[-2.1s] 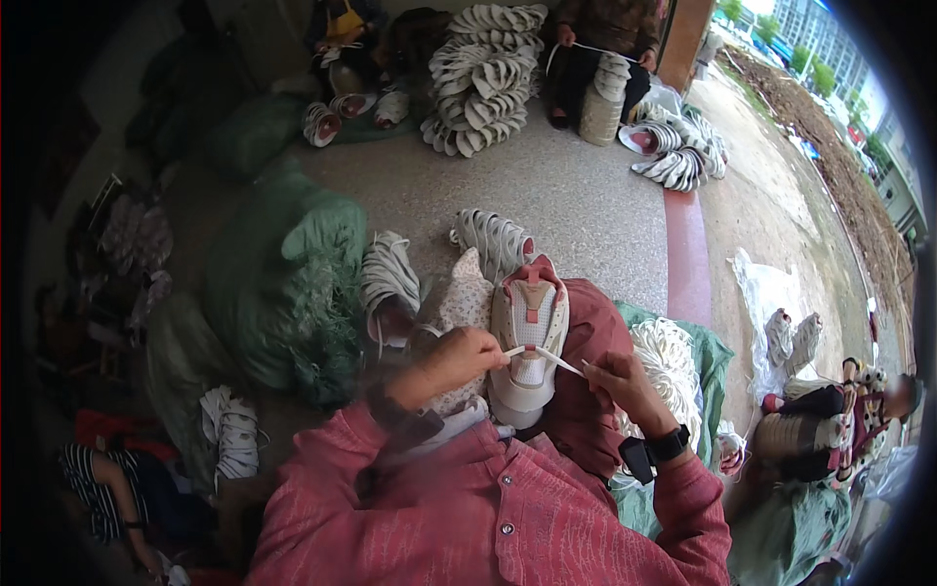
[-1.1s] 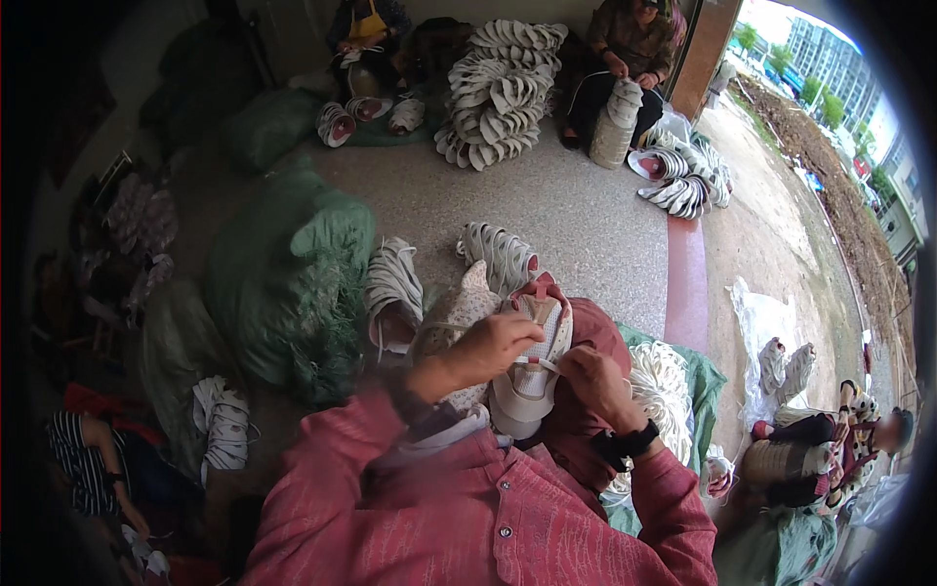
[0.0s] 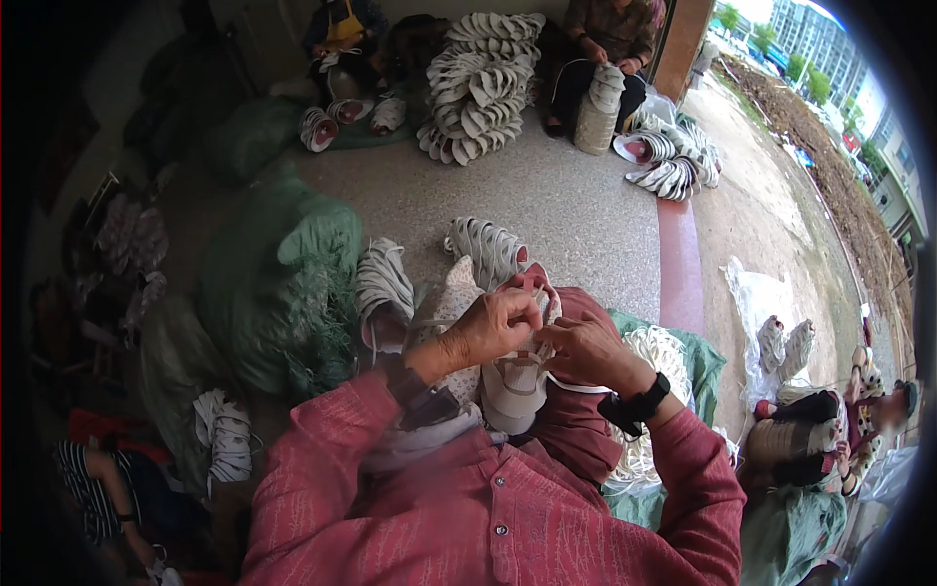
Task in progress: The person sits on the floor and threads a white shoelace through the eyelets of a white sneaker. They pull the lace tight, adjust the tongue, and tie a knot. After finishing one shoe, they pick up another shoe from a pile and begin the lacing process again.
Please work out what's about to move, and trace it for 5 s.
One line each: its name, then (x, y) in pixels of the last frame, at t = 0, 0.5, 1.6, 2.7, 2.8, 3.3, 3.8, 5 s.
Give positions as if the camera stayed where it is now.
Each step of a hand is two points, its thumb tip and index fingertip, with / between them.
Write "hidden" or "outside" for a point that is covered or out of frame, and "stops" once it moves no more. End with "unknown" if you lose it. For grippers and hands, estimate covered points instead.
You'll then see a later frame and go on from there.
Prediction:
white shoelace: (539, 366) (543, 369) (491, 350) (478, 340) (473, 338) (543, 362) (550, 364) (535, 369)
left hand: (530, 333)/(531, 331) (534, 350)/(540, 343) (374, 316)/(385, 301) (485, 363)/(483, 360) (491, 377)/(489, 373) (500, 357)/(493, 360) (509, 353)/(500, 355) (493, 370)/(501, 335)
right hand: (551, 361)/(544, 336) (553, 357)/(548, 340) (559, 364)/(558, 373) (520, 348)/(524, 339) (511, 355)/(513, 347) (683, 392)/(678, 395) (634, 428)/(625, 433) (526, 346)/(519, 337)

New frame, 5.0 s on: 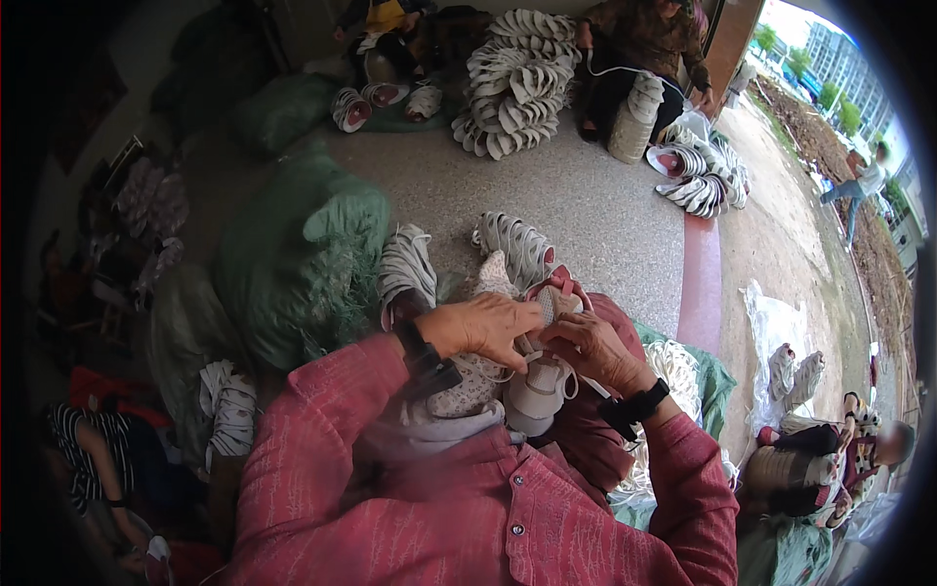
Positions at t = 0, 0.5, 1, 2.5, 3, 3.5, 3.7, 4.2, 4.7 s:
white and pink sneaker: (545, 357) (544, 357) (552, 352) (553, 353) (573, 369) (567, 367) (567, 368) (547, 361) (545, 355)
white shoelace: (561, 372) (562, 369) (570, 355) (570, 366) (582, 372) (574, 369) (573, 370) (563, 366) (580, 323)
left hand: (518, 369)/(529, 335) (527, 363)/(521, 344) (543, 355)/(528, 344) (436, 262)/(456, 274) (578, 305)/(583, 311) (561, 329)/(564, 321) (560, 331)/(563, 320) (565, 334)/(568, 324) (565, 406)/(568, 372)
right hand: (554, 348)/(549, 339) (544, 353)/(538, 351) (659, 230)/(650, 227) (745, 389)/(743, 383) (599, 320)/(596, 313) (572, 326)/(572, 318) (573, 326)/(574, 317) (573, 330)/(571, 314) (650, 259)/(642, 269)

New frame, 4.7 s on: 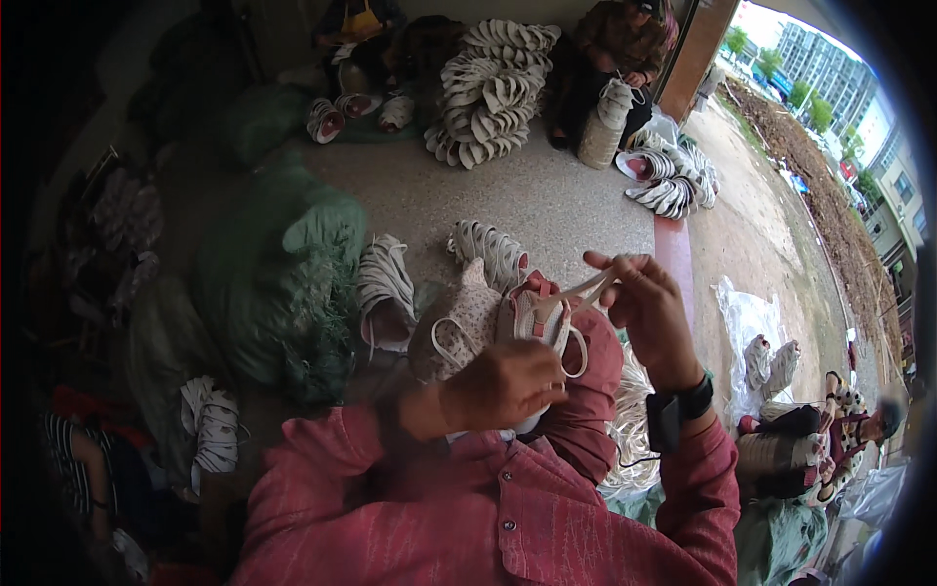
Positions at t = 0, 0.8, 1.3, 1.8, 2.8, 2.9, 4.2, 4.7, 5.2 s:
white shoelace: (562, 319) (655, 285) (595, 327) (573, 335) (548, 331) (556, 326) hidden (677, 286) (527, 347)
left hand: (552, 398)/(553, 367) (541, 438)/(534, 398) (511, 358)/(531, 340) (511, 345)/(521, 336) (516, 352)/(527, 332) (523, 361)/(537, 322) (541, 369)/(562, 337) (575, 312)/(570, 314) (329, 277)/(344, 286)
right hand: (626, 257)/(618, 267) (858, 102)/(855, 100) (724, 240)/(710, 225) (541, 367)/(548, 360) (572, 332)/(571, 322) (571, 347)/(573, 340) unknown

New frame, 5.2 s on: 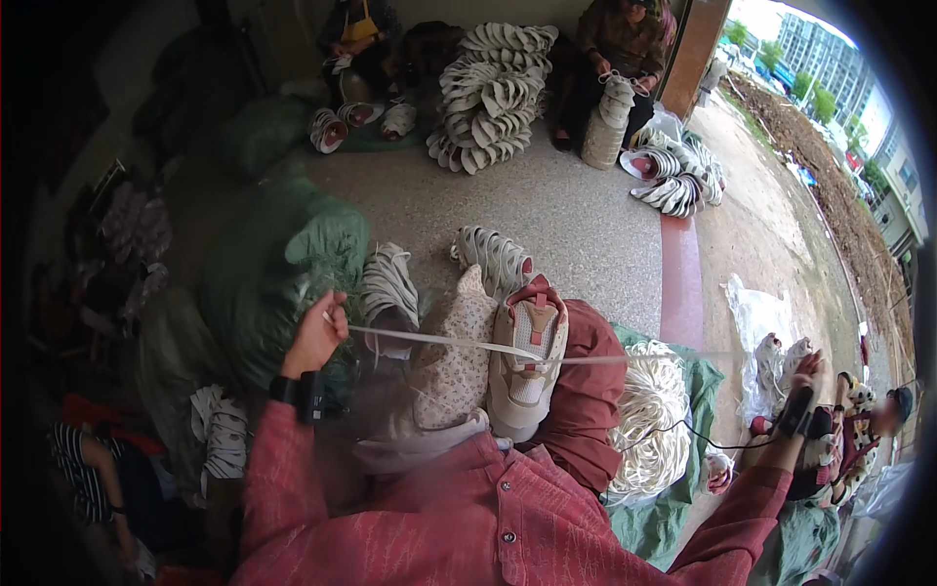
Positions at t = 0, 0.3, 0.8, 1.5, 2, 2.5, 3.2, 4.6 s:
white shoelace: (524, 355) (524, 354) (555, 371) (553, 375) (545, 381) (542, 382) (495, 349) (492, 341)
left hand: (328, 288)/(343, 297) (419, 334)/(408, 328) (541, 356)/(544, 348) (541, 359)/(543, 355) (539, 359)/(543, 353) (543, 347)/(539, 341) (407, 310)/(410, 291) (405, 304)/(416, 309)
right hand: (824, 365)/(829, 345) (688, 328)/(689, 320) (561, 375)/(557, 375) (550, 368)/(549, 374) (558, 379)/(559, 358) (553, 360)/(553, 349) (559, 364)/(561, 353) (547, 318)/(540, 330)

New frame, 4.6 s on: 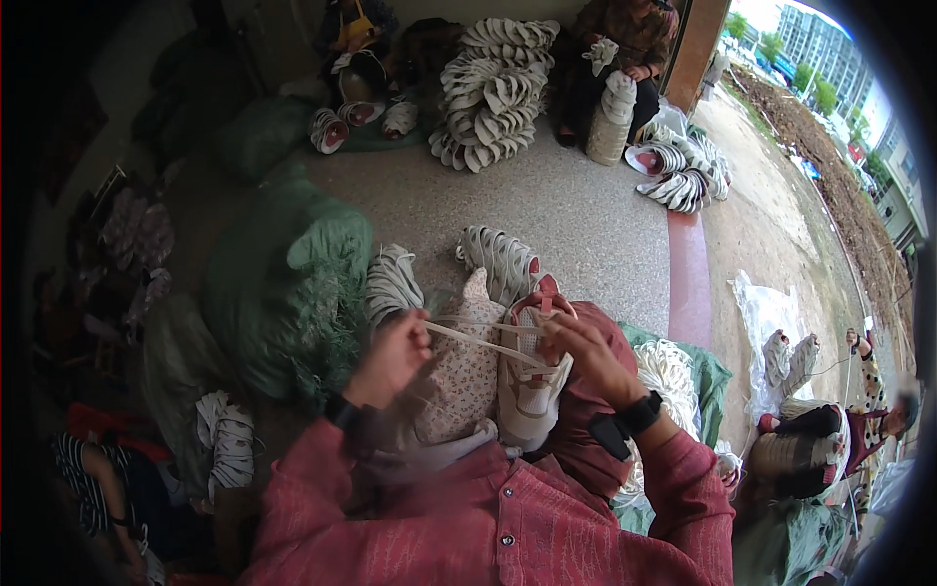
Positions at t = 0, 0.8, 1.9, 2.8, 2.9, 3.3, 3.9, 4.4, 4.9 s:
white shoelace: (501, 349) (504, 367) (518, 372) (507, 379) (507, 379) (508, 378) (511, 377) (555, 370) (563, 357)
left hand: (410, 310)/(422, 315) (295, 306)/(310, 303) (506, 372)/(499, 374) (509, 373)/(512, 352) (510, 373)/(511, 353) (508, 374)/(509, 359) (512, 368)/(509, 348) (543, 373)/(523, 364) (522, 388)/(514, 375)
right hand: (557, 327)/(550, 338) (673, 377)/(670, 373) (530, 375)/(537, 375) (531, 361)/(528, 355) (531, 363)/(527, 356) (529, 364)/(522, 361) (522, 368)/(514, 362) (598, 307)/(581, 312) (712, 272)/(713, 280)

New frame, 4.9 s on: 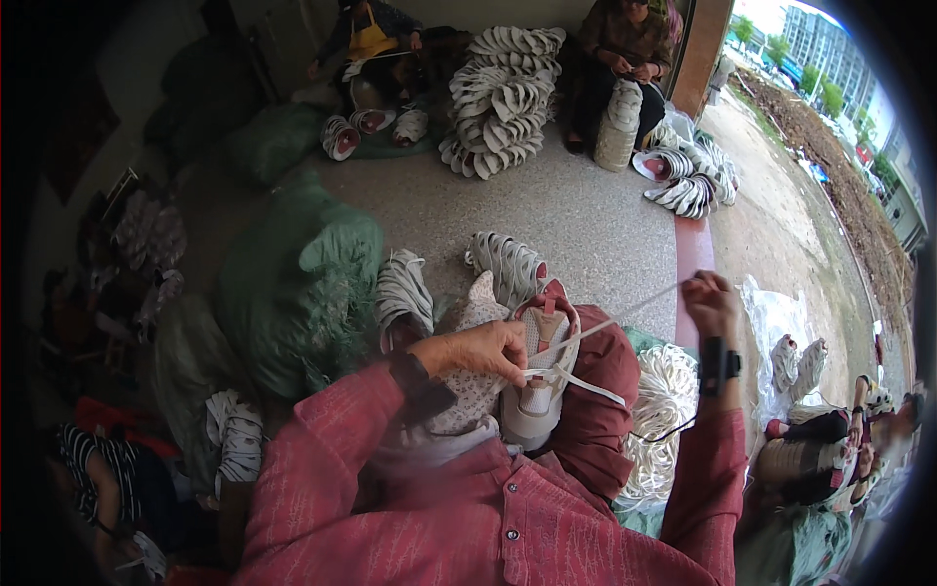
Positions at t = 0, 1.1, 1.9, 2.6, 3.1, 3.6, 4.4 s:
white shoelace: (565, 357) (583, 364) (564, 358) (558, 369) (559, 369) (563, 370) (550, 357)
left hand: (524, 387)/(517, 374) (531, 407)/(552, 398) (531, 340)/(535, 333) (557, 359)/(561, 353) (553, 362)/(556, 356) (556, 362)/(560, 355) (505, 286)/(499, 282)
right hand: (714, 274)/(715, 282) (773, 330)/(771, 316) (623, 335)/(621, 331) (578, 363)/(572, 368) (582, 367)/(580, 348) (575, 367)/(575, 348) (575, 342)/(569, 336)

